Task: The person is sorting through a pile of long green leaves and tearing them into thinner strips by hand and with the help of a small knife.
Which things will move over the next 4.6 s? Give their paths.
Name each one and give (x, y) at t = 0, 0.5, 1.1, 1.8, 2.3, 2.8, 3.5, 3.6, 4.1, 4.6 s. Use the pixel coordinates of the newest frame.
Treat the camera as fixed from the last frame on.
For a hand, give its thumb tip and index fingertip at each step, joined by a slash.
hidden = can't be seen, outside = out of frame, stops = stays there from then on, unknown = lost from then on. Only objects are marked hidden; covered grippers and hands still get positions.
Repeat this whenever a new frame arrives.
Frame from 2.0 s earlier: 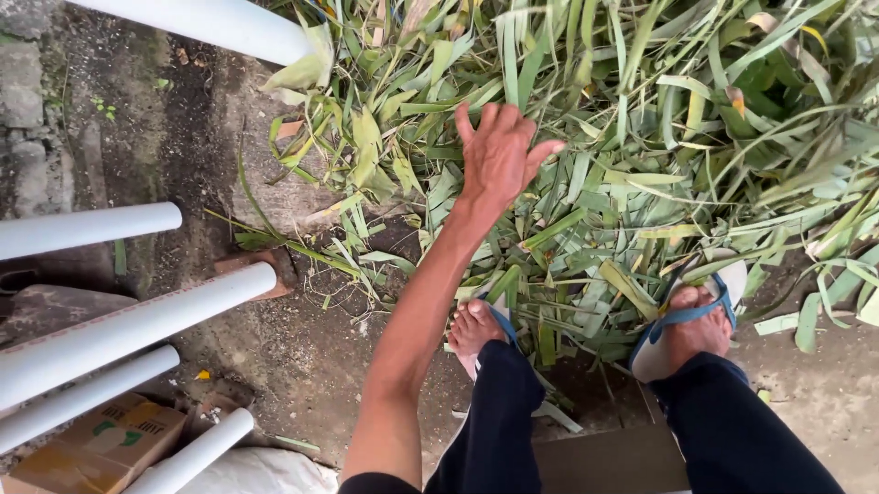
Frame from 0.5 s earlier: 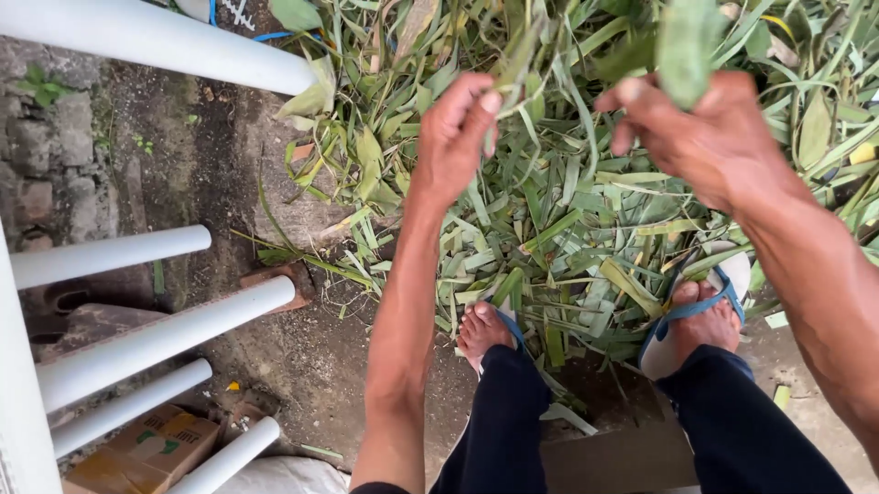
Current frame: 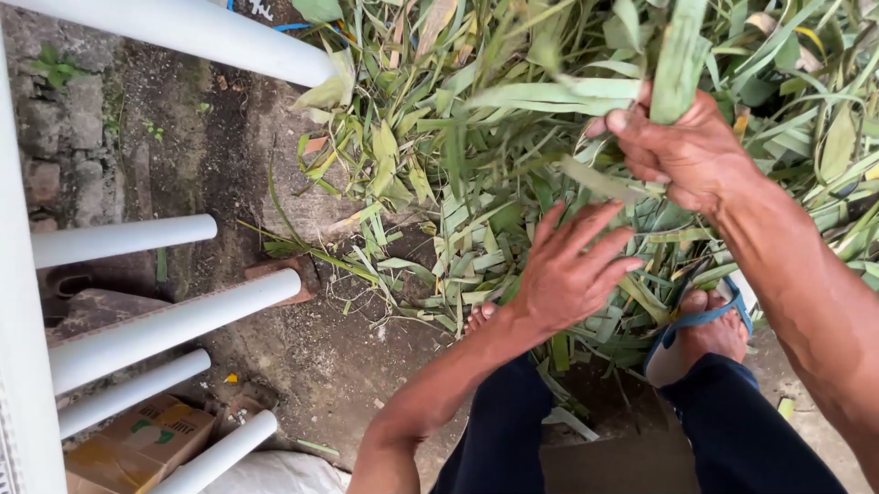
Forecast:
bundle of green leaf strips: (677, 66) (611, 117) (667, 110) (749, 65) (811, 31) (715, 64) (700, 92) (705, 89) (732, 87) (753, 88)
palm frond with a yellowed leaflet: (577, 62) (583, 54) (597, 61) (612, 70) (613, 68) (579, 96) (587, 99) stops
left hand: (643, 266)/(630, 233) (558, 165)/(567, 150) (554, 191)/(575, 171) (549, 202)/(561, 182) (510, 181)/(533, 157) (457, 159)/(435, 153) (609, 144)/(603, 147) (612, 150)/(608, 151) (594, 149)/(595, 156) (559, 141)/(571, 144)
right hand: (606, 122)/(616, 131) (575, 204)/(568, 189) (596, 179)/(592, 166) unknown

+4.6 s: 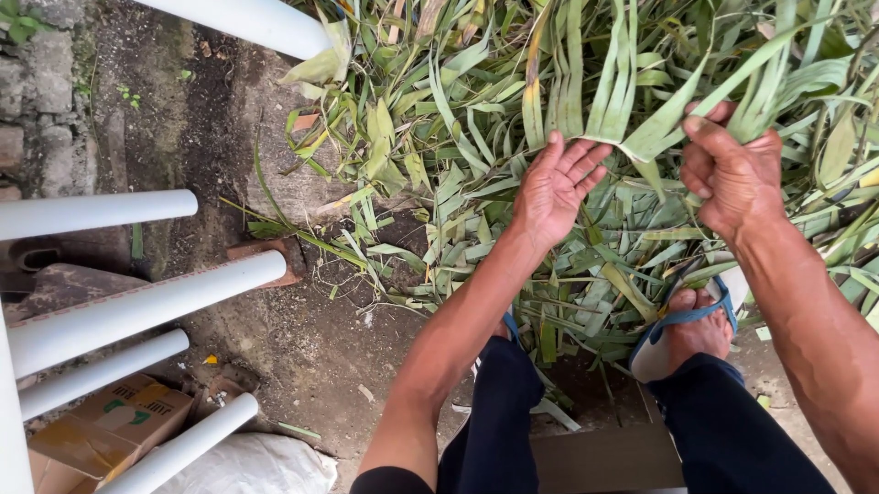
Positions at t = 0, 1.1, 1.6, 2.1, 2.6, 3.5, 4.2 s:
bundle of green leaf strips: (762, 93) (769, 98) (794, 98) (829, 141) (729, 114) (687, 101) (690, 102)
palm frond with a yellowed leaflet: (593, 96) (577, 102) (585, 110) (580, 112) (594, 116) (593, 120) (599, 124)
left hand: (560, 135)/(571, 140) (544, 146)/(545, 157) (541, 146)/(542, 161) (541, 145)/(541, 166) (573, 158)/(566, 169) (577, 162)/(584, 162) (596, 173)/(590, 176)
right hand: (683, 126)/(707, 122) (689, 132)/(703, 130) (718, 117)/(727, 132) outside/(822, 126) (643, 139)/(665, 103) (612, 156)/(654, 178) (615, 158)/(629, 154)

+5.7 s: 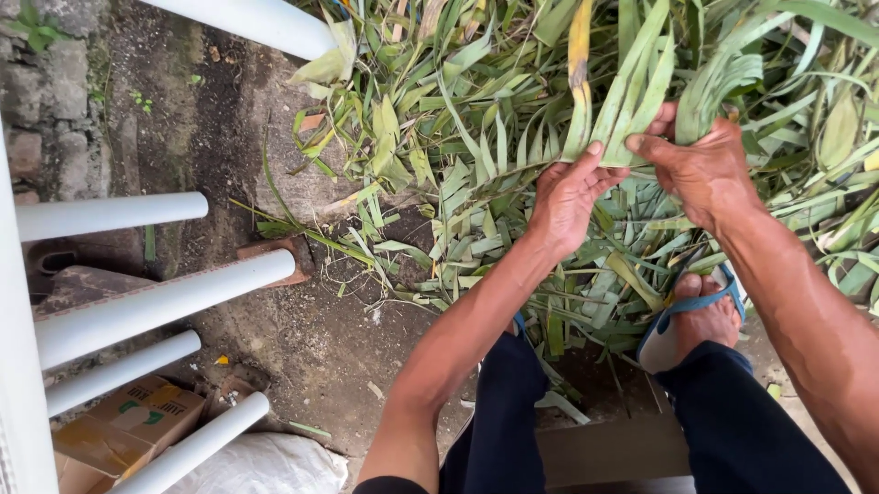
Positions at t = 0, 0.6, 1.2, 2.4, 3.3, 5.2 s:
bundle of green leaf strips: (714, 85) (690, 129) (685, 117) (700, 152) (827, 133) (793, 89)
palm frond with a yellowed leaflet: (611, 113) (599, 143) (581, 131) (586, 139) (531, 167) (474, 100)
left hand: (603, 154)/(605, 163) (603, 175)/(606, 186) (573, 156)/(571, 168) (577, 160)/(581, 164) (481, 175)/(520, 159) (520, 174)/(458, 120)
right hand: (630, 145)/(676, 126) (615, 181)/(638, 190) (612, 152)/(635, 163) (617, 196)/(621, 185) outside/(860, 84) (682, 140)/(755, 133)

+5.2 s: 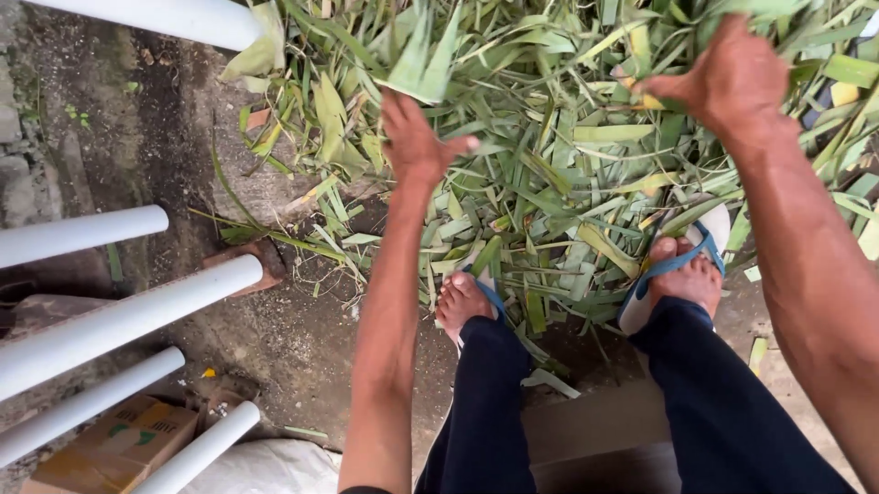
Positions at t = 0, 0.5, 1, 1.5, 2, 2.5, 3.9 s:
bundle of green leaf strips: (749, 11) (677, 44) (618, 71) (569, 94) (763, 37) (579, 122) (495, 176)
left hand: (477, 141)/(403, 90) (419, 49)/(415, 5) (413, 99)/(390, 54) (512, 206)/(555, 165) (513, 205)/(505, 169) (520, 168)/(519, 134) (491, 148)/(513, 165)

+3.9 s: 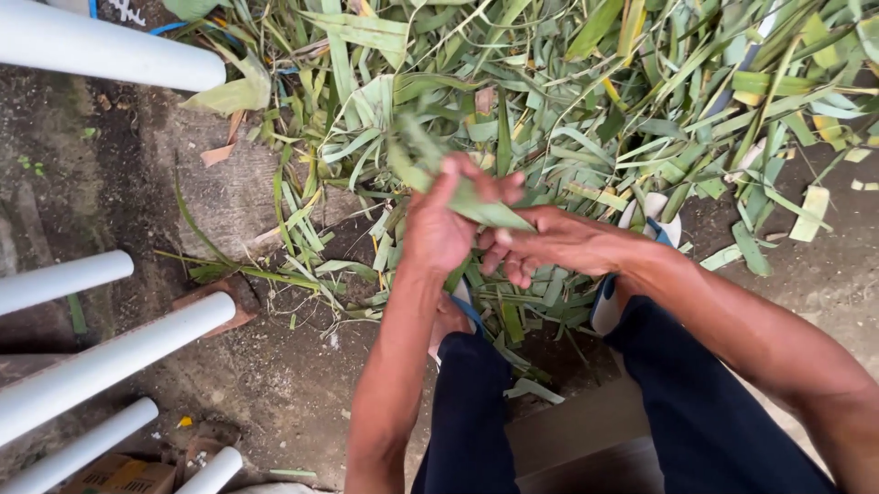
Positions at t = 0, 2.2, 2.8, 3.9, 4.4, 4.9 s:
bundle of green leaf strips: (460, 192) (359, 291) (391, 412) (431, 479) (427, 491) outside
small knife with dark handle: hidden hidden (587, 456) outside outside (596, 480)
left hand: (454, 167)/(476, 181) (232, 217)/(343, 236) (195, 342)/(341, 376) (220, 445)/(424, 413) (229, 439)/(440, 425) (264, 438)/(459, 425)

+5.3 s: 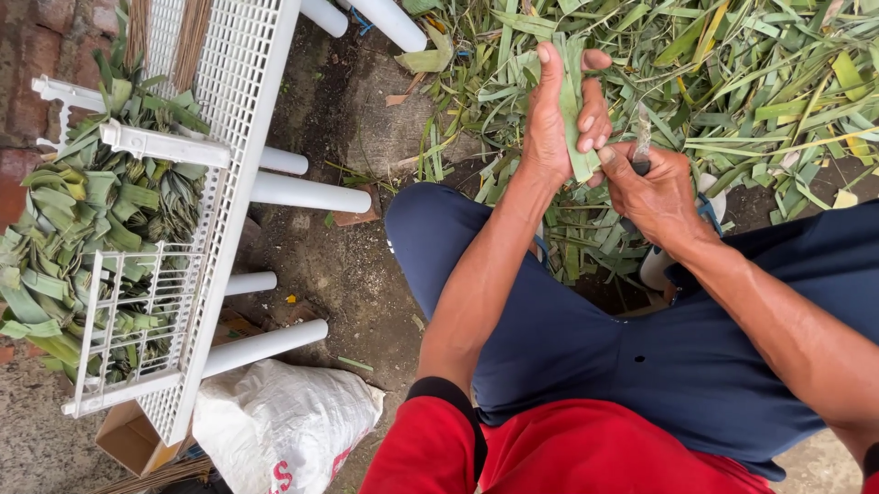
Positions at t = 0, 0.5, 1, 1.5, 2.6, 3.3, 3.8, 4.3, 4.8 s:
bundle of green leaf strips: (574, 121) (568, 119) (572, 113) (578, 116) (573, 106) (599, 110) (599, 113) (604, 111) (640, 123)
small knife with dark handle: (641, 151) (636, 154) (631, 156) (634, 157) (646, 149) (701, 110) (663, 117) (654, 122) (708, 99)
left hand: (542, 52)/(609, 66) (522, 58)/(594, 64) (530, 60)/(590, 63) (556, 56)/(592, 70) (521, 64)/(587, 68) (612, 130)/(628, 124) (650, 175)/(623, 123) (644, 181)/(612, 141) (646, 162)/(607, 117)
right hand: (609, 158)/(594, 166) (606, 168)/(588, 168) (600, 170)/(591, 177) (600, 174)/(600, 145) (602, 153)/(597, 175) (644, 118)/(643, 119) (609, 148)/(621, 135) (603, 151)/(618, 138) (646, 104)/(681, 115)

